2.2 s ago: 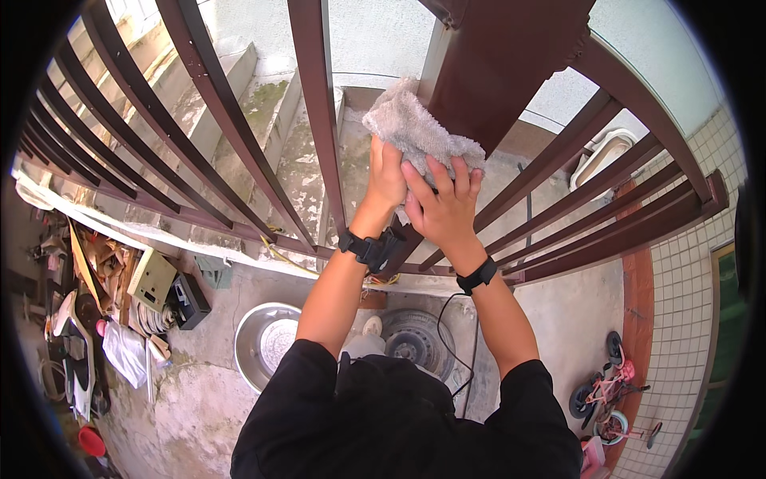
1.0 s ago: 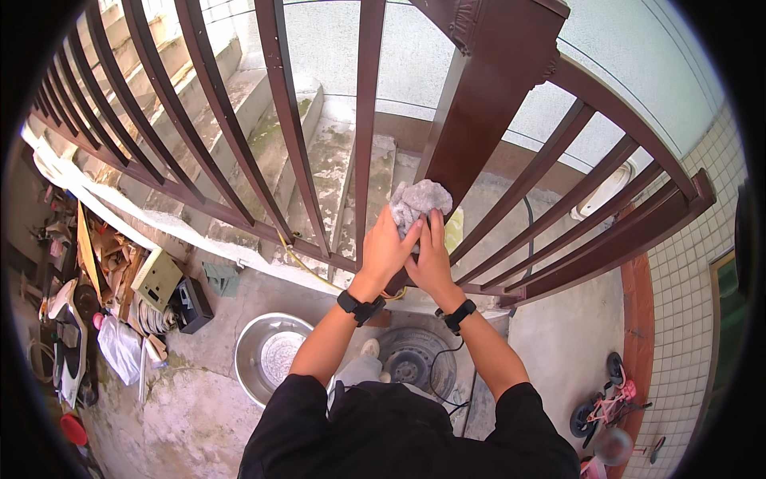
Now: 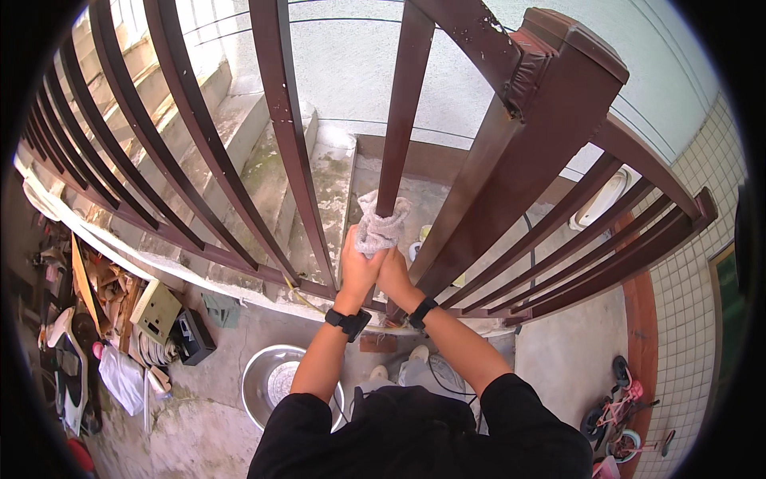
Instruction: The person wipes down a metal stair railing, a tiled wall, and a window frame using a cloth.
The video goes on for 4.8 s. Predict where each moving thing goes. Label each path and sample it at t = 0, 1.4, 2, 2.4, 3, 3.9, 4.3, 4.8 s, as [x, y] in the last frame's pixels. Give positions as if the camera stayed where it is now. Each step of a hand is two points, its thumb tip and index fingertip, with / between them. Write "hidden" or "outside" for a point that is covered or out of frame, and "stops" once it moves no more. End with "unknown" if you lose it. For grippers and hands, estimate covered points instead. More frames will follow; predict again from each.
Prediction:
grey cleaning cloth: [379, 228] [363, 303] [447, 260] [387, 264] [593, 200] [626, 159] [636, 144] [655, 167]
left hand: [385, 245]/[371, 227] [365, 312]/[358, 300] [435, 276]/[408, 244] [382, 272]/[367, 247] [586, 247]/[580, 177] [691, 202]/[679, 182] [669, 194]/[666, 171] [647, 190]/[640, 166]
right hand: [370, 258]/[380, 234] [368, 342]/[374, 332] [436, 292]/[454, 269] [388, 287]/[393, 272] [554, 214]/[570, 175] [670, 188]/[670, 186] [659, 185]/[662, 167] [626, 178]/[639, 157]

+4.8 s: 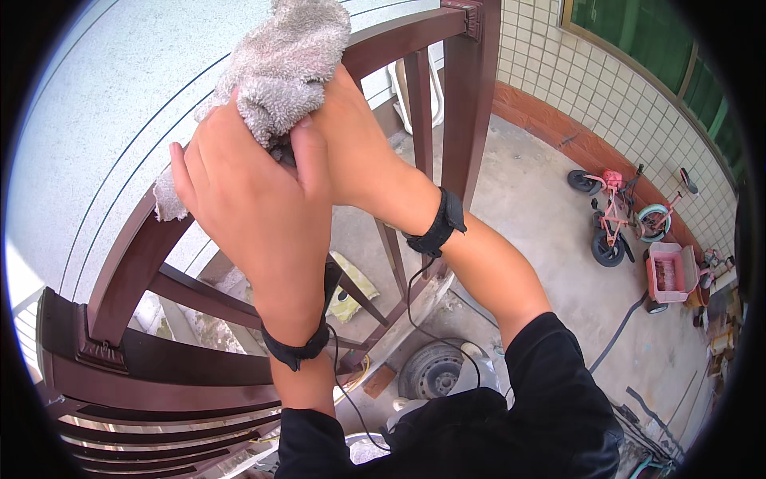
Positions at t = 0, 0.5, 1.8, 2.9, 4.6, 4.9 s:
grey cleaning cloth: [281, 69] [352, 43] [422, 208] [495, 116] [554, 24] [537, 34]
left hand: [298, 116]/[248, 115] [363, 90]/[335, 53] [427, 249]/[416, 230] [499, 121]/[496, 101] [548, 22]/[552, 14] [533, 32]/[537, 23]
right hand: [267, 142]/[247, 99] [346, 104]/[330, 73] [427, 222]/[414, 198] [504, 127]/[496, 130] [548, 35]/[554, 25] [537, 45]/[540, 34]

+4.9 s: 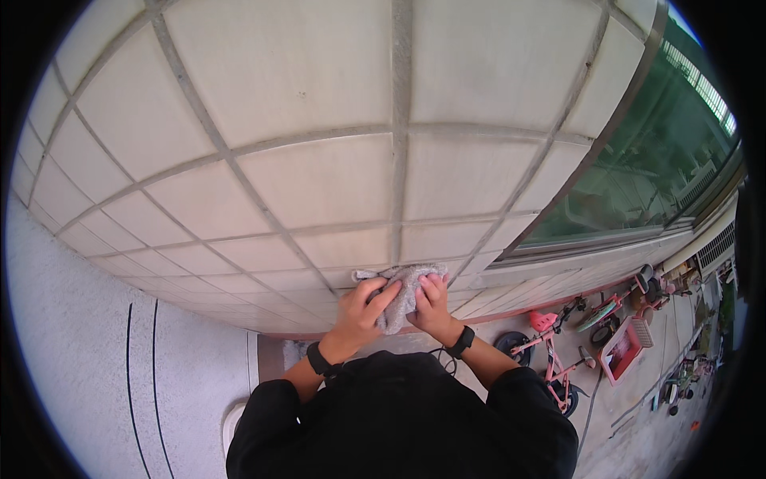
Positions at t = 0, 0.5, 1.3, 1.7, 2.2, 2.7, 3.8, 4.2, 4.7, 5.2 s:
grey cleaning cloth: [403, 293] [440, 246] [514, 252] [420, 295] [256, 295] [350, 289] [256, 298] [346, 299] [266, 305] [391, 290]
left hand: [394, 307]/[398, 285] [435, 258]/[431, 229] [498, 286]/[522, 248] [417, 328]/[414, 284] [265, 317]/[226, 286] [338, 304]/[335, 278] [253, 312]/[236, 293] [339, 326]/[329, 289] [261, 320]/[244, 298] [393, 304]/[380, 279]
right hand: [403, 297]/[410, 288] [448, 242]/[460, 227] [495, 245]/[530, 220] [407, 300]/[431, 280] [276, 309]/[252, 294] [336, 293]/[351, 279] [269, 315]/[248, 297] [350, 304]/[357, 285] [274, 324]/[254, 303] [395, 301]/[386, 285]

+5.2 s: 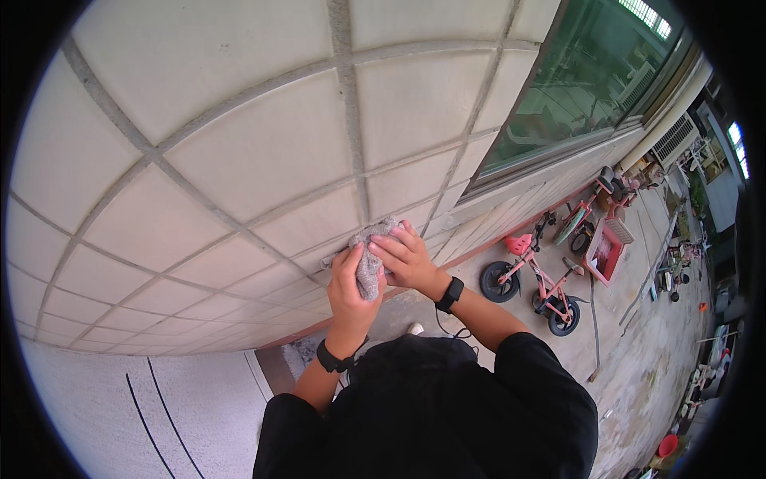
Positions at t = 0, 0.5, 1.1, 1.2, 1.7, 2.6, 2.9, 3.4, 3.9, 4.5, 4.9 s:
grey cleaning cloth: [369, 254] [493, 137] [453, 218] [453, 217] [477, 200] [531, 176] [497, 192] [521, 142] [525, 166] [493, 171] [544, 155]
left hand: [377, 268]/[355, 246] [520, 207]/[500, 145] [474, 265]/[454, 216] [476, 264]/[456, 215] [494, 238]/[478, 191] [540, 212]/[530, 171] [514, 230]/[501, 184] [540, 193]/[523, 138] [527, 206]/[527, 164] [519, 217]/[497, 171] [551, 196]/[546, 155]
right hand: [375, 265]/[362, 251] [473, 150]/[497, 113] [439, 231]/[447, 206] [441, 230]/[448, 205] [467, 205]/[475, 189] [514, 186]/[518, 169] [488, 204]/[488, 185] unknown

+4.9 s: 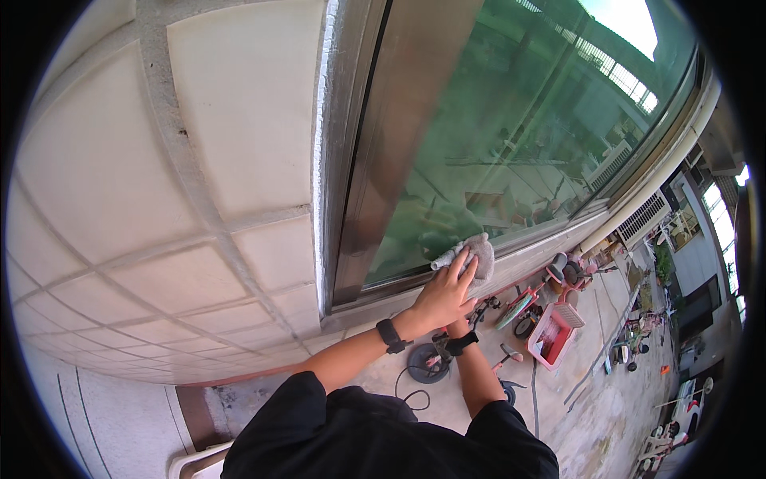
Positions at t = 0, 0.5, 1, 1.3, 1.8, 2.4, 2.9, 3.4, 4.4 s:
grey cleaning cloth: [473, 257] [463, 217] [412, 285] [421, 246] [405, 268] [462, 268] [377, 322] [335, 373] outside
left hand: [473, 301]/[475, 258] [468, 283]/[461, 227] [414, 328]/[411, 293] [431, 310]/[419, 263] [407, 314]/[398, 278] [466, 300]/[459, 266] [388, 364]/[386, 323] unknown
right hand: [427, 277]/[445, 248] [428, 235]/[459, 199] [400, 303]/[404, 280] [399, 266]/[411, 234] [390, 280]/[397, 261] [453, 282]/[459, 261] [377, 353]/[378, 313] [342, 384]/[333, 364] outside

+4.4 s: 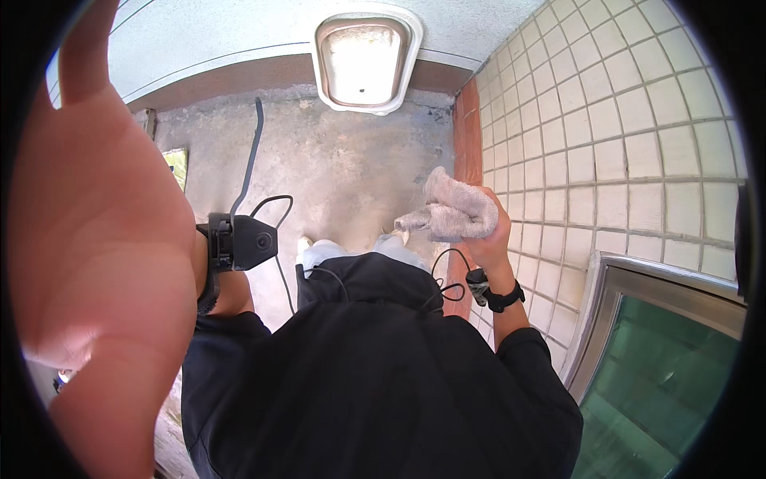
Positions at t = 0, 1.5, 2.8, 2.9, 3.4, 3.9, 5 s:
grey cleaning cloth: [455, 208] [79, 224] [101, 232] [89, 236] [90, 236] [94, 233] [61, 201]
right hand: [456, 224]/[465, 195] [94, 232]/[83, 236] [113, 240]/[108, 232] [102, 235]/[97, 230] [104, 245]/[96, 231] [101, 243]/[95, 229] [65, 218]/[52, 211]

